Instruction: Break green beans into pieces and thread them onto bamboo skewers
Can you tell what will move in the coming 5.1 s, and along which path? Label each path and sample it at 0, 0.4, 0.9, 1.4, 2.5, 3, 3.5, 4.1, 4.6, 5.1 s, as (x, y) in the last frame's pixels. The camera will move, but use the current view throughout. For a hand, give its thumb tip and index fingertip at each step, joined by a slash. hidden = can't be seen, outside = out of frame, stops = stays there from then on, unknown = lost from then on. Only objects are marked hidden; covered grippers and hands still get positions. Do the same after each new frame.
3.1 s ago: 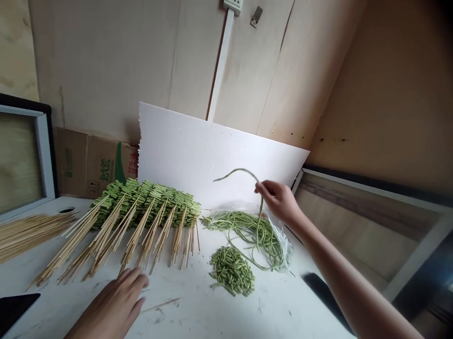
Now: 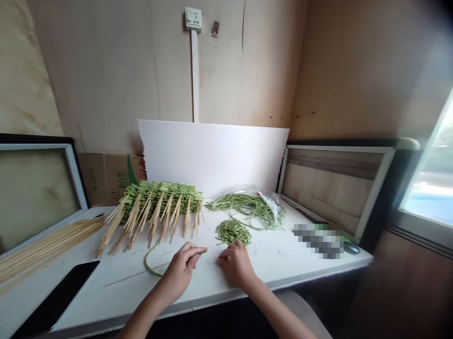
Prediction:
long green bean: (156, 271) (160, 273) (161, 274) (154, 270) (161, 275) (160, 276) (166, 269) (165, 261) (127, 282) (124, 283)
left hand: (202, 251)/(209, 250) (208, 256)/(207, 250) (207, 258)/(209, 262) (198, 258)/(203, 267) (204, 257)/(207, 249) (203, 258)/(209, 258) (198, 263)/(207, 274) (182, 250)/(191, 258) (180, 270)/(180, 274) (176, 256)/(181, 256)
right hand: (218, 259)/(219, 258) (210, 260)/(209, 256) (211, 258)/(211, 258) (212, 263)/(208, 269) (211, 256)/(209, 255) (208, 258)/(208, 260) (213, 261)/(207, 269) (215, 259)/(214, 265) (227, 244)/(231, 259) (225, 239)/(225, 253)

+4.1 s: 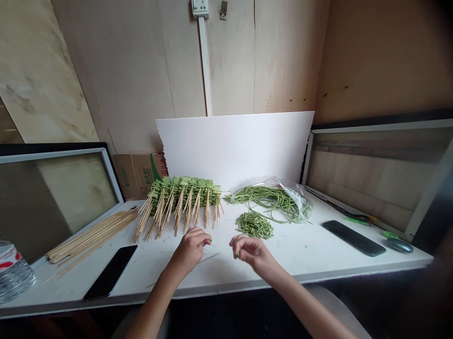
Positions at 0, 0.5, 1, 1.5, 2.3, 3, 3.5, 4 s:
long green bean: (190, 249) (160, 264) (157, 265) (202, 276) (222, 250) (198, 258) (202, 256) (209, 251)
left hand: (204, 239)/(214, 246) (204, 257)/(204, 260) (200, 244)/(204, 244) (215, 254)/(226, 223) (222, 248)/(230, 254) (213, 237)/(222, 236) (220, 243)/(224, 237) (224, 245)/(227, 243)
right hand: (237, 249)/(236, 254) (247, 235)/(253, 250) (245, 230)/(246, 244) (231, 244)/(227, 248) (234, 244)/(233, 248) (245, 232)/(249, 238) (248, 228)/(249, 244) (236, 238)/(234, 243)

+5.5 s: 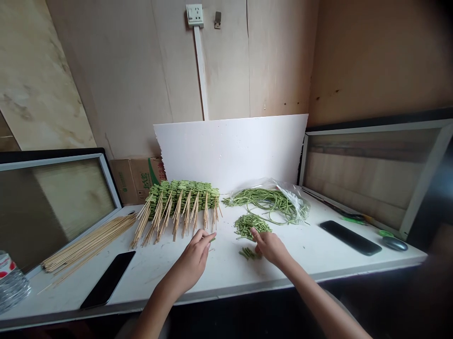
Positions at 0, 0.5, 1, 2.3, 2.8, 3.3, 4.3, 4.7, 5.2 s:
long green bean: (210, 241) (211, 243) (211, 246) (207, 249) (213, 244) (224, 252) (214, 255) (213, 245) (221, 252)
left hand: (211, 243)/(220, 232) (211, 244)/(221, 235) (216, 245)/(220, 246) (214, 244)/(219, 252) (211, 241)/(215, 228) (225, 251)/(227, 235) (214, 253)/(222, 261) (214, 244)/(222, 241) (220, 250)/(217, 221)

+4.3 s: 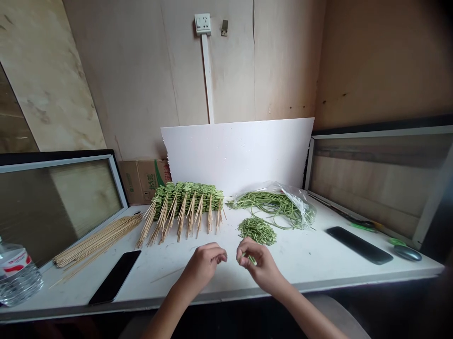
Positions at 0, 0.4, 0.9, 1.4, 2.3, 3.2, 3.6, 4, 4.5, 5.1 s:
long green bean: (218, 257) (217, 247) (225, 255) (225, 256) (216, 265) (226, 252) (228, 259) (210, 248) (219, 246) (229, 256)
left hand: (218, 255)/(226, 264) (218, 246)/(226, 244) (224, 253)/(221, 224) (229, 255)/(233, 261) (224, 245)/(224, 240) (229, 252)/(231, 252) (230, 257)/(235, 264) (218, 243)/(220, 249) (218, 247)/(226, 241) (227, 256)/(235, 242)
right hand: (237, 254)/(237, 261) (255, 243)/(261, 255) (235, 252)/(233, 246) (233, 253)/(234, 256) (255, 242)/(263, 253) (236, 254)/(233, 251) (240, 254)/(236, 263) (250, 237)/(251, 240) (259, 235)/(264, 252) (235, 255)/(234, 257)

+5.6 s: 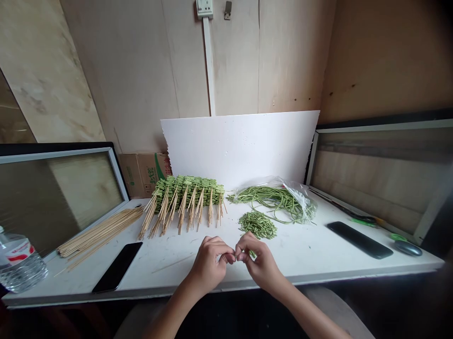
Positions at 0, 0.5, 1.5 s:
long green bean: (232, 254) (236, 254) (242, 251)

